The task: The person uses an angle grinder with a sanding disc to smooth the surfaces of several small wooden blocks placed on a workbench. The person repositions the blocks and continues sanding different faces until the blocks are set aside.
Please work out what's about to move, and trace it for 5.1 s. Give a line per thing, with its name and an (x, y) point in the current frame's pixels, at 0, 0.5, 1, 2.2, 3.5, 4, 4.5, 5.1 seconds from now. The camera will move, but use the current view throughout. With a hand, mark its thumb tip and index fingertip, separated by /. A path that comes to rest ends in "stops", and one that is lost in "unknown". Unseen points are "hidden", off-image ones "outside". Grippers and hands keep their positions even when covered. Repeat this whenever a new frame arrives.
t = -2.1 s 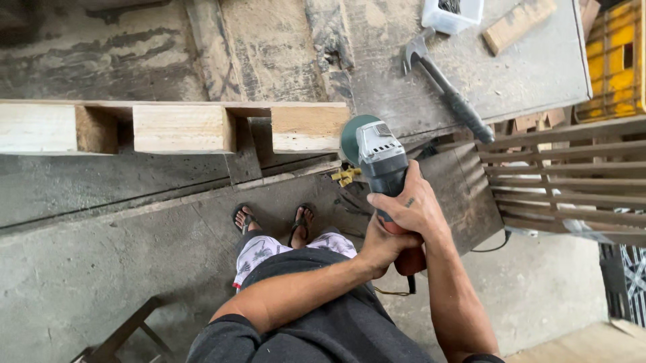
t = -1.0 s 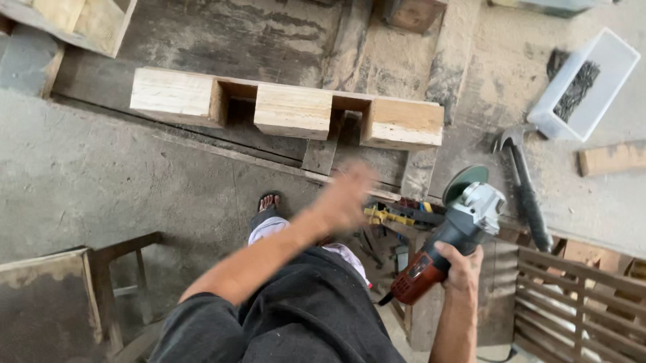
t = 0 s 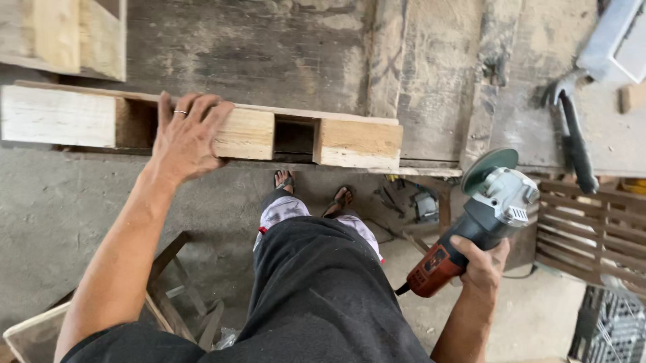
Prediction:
red and black angle grinder: (474, 228) (456, 218) (439, 197) (425, 224) (431, 206) (422, 195) (417, 201) (365, 187)
wooden plank with three attached blocks: (222, 129) (227, 131) (227, 131) (234, 135) stops
left hand: (214, 158)/(231, 103) (297, 176)/(284, 137) (271, 176)/(229, 104) (263, 172)/(245, 109) (263, 167)/(243, 109) (260, 169)/(247, 109) (261, 164)/(249, 108) (254, 151)/(247, 106)
right hand: (458, 239)/(471, 218) (445, 218)/(456, 199) (423, 208)/(437, 183) (403, 227)/(427, 211) (414, 208)/(437, 187) (399, 197)/(427, 177) (393, 200)/(419, 179) (348, 197)/(383, 170)

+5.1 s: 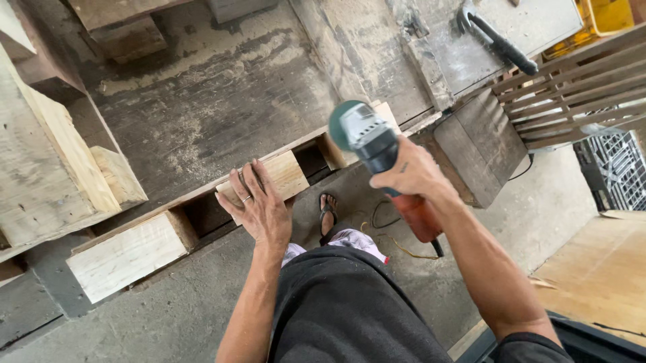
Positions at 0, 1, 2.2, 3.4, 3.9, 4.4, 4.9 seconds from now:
red and black angle grinder: (384, 165) (423, 172) (409, 181) (438, 186) (443, 165) (426, 163) (422, 168)
wooden plank with three attached blocks: (261, 186) (260, 185) (258, 184) (250, 192) (255, 177) stops
left hand: (276, 195)/(254, 161) (277, 200)/(252, 161) (275, 203)/(248, 161) (266, 187)/(233, 157) (426, 229)/(393, 192) (463, 201)/(453, 182) (462, 208)/(449, 187)
right hand: (377, 180)/(388, 144) (407, 181)/(422, 150) (402, 190)/(416, 160) (429, 192)/(431, 176) (437, 177)/(433, 158) (417, 172)/(433, 130) (411, 179)/(431, 146)

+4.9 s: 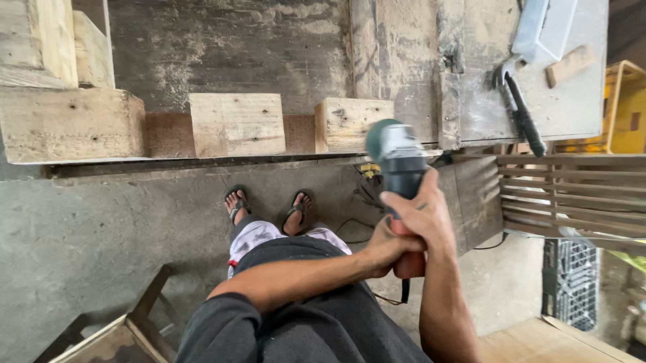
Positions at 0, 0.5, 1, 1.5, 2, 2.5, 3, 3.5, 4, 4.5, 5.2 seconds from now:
red and black angle grinder: (403, 192) (406, 198) (398, 197) (416, 200) (415, 204) (415, 184) (401, 183) (392, 198) (382, 197) (374, 177) (392, 185)
left hand: (423, 246)/(420, 222) (425, 254)/(425, 232) (418, 253)/(418, 230) (428, 254)/(427, 235) (442, 250)/(438, 234) (443, 232)/(438, 217) (428, 231)/(425, 218) (425, 249)/(418, 228) (415, 250)/(408, 226) (409, 228)/(406, 212) (417, 239)/(418, 214)
right hand: (387, 196)/(420, 175) (386, 200)/(423, 173) (383, 203)/(421, 174) (402, 198)/(439, 173) (402, 193)/(431, 172) (404, 180)/(432, 171) (390, 182)/(419, 165) (378, 197)/(408, 169) (365, 196)/(392, 172) (362, 183)/(388, 162) (376, 187)/(415, 150)

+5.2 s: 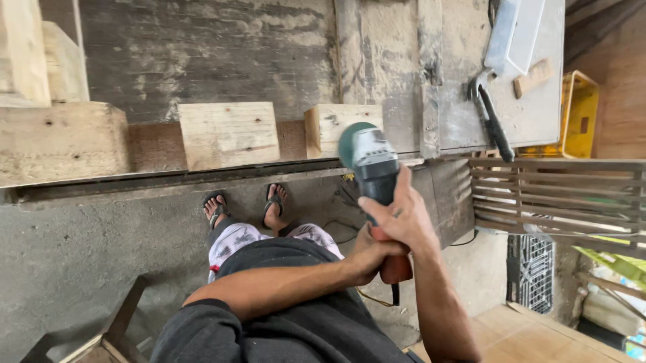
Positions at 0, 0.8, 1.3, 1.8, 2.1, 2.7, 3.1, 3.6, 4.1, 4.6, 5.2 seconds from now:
red and black angle grinder: (380, 196) (383, 191) (424, 199) (401, 159) (400, 158) (401, 153) (373, 155) (370, 151) (371, 164) (364, 164) (401, 143)
left hand: (404, 248)/(404, 223) (401, 248)/(401, 227) (431, 249)/(430, 227) (413, 208)/(410, 192) (412, 207)/(406, 189) (417, 200)/(414, 184) (398, 201)/(397, 184) (394, 198)/(393, 182) (401, 211)/(401, 192) (393, 207)/(392, 186) (425, 182)/(418, 169)
right hand: (365, 199)/(401, 162) (369, 196)/(405, 166) (412, 194)/(448, 174) (389, 158)/(419, 141) (384, 156)/(418, 132) (385, 149)/(421, 132) (358, 158)/(387, 134) (355, 152)/(386, 123) (357, 169)/(394, 132) (352, 171)/(381, 126) (393, 144)/(416, 110)

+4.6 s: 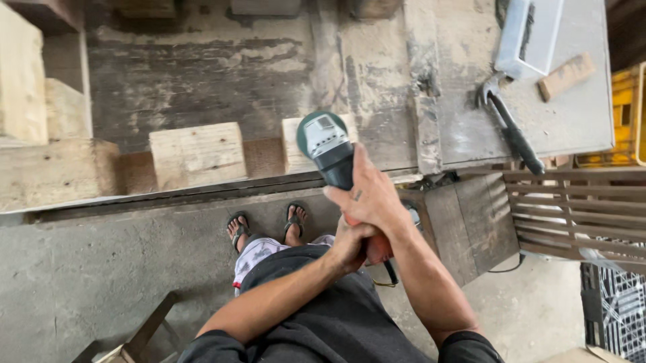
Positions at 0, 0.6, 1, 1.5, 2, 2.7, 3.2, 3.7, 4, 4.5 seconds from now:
red and black angle grinder: (343, 182) (388, 158) (391, 183) (380, 202) (276, 214) (249, 227) (232, 232) (310, 228) (297, 232) (300, 236)
left hand: (377, 227)/(379, 204) (417, 199)/(411, 186) (423, 226)/(409, 206) (404, 259)/(397, 229) (308, 268)/(314, 236) (285, 287)/(290, 256) (267, 301)/(278, 264) (331, 291)/(334, 260) (322, 294)/(318, 259) (321, 306)/(321, 272)
right hand: (328, 190)/(357, 142) (375, 160)/(403, 124) (382, 187)/(405, 149) (363, 211)/(395, 174) (250, 225)/(282, 171) (227, 243)/(259, 189) (209, 251)/(240, 197) (291, 229)/(331, 193) (280, 239)/(313, 196) (283, 248)/(315, 204)

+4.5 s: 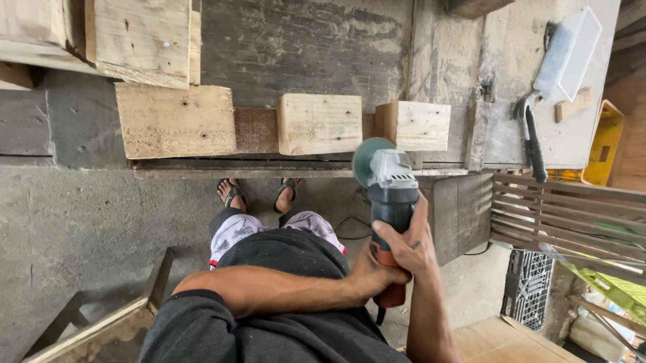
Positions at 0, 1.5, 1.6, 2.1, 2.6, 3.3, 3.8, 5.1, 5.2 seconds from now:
red and black angle grinder: (390, 214) (380, 156) (377, 153) (376, 149) (355, 148) (384, 165) (348, 172) (341, 166) (345, 167)
left hand: (408, 276)/(399, 247) (409, 204)/(406, 184) (408, 200)/(406, 180) (399, 201)/(395, 182) (384, 200)/(381, 177) (403, 217)/(395, 194) (382, 223)/(380, 196) (375, 211)/(375, 189) (381, 213)/(380, 190)
right hand: (379, 224)/(409, 187) (367, 161)/(400, 120) (365, 158)/(400, 116) (358, 153)/(398, 115) (340, 154)/(375, 118) (366, 167)/(405, 134) (335, 181)/(365, 135) (333, 180)/(354, 133) (339, 178)/(362, 133)

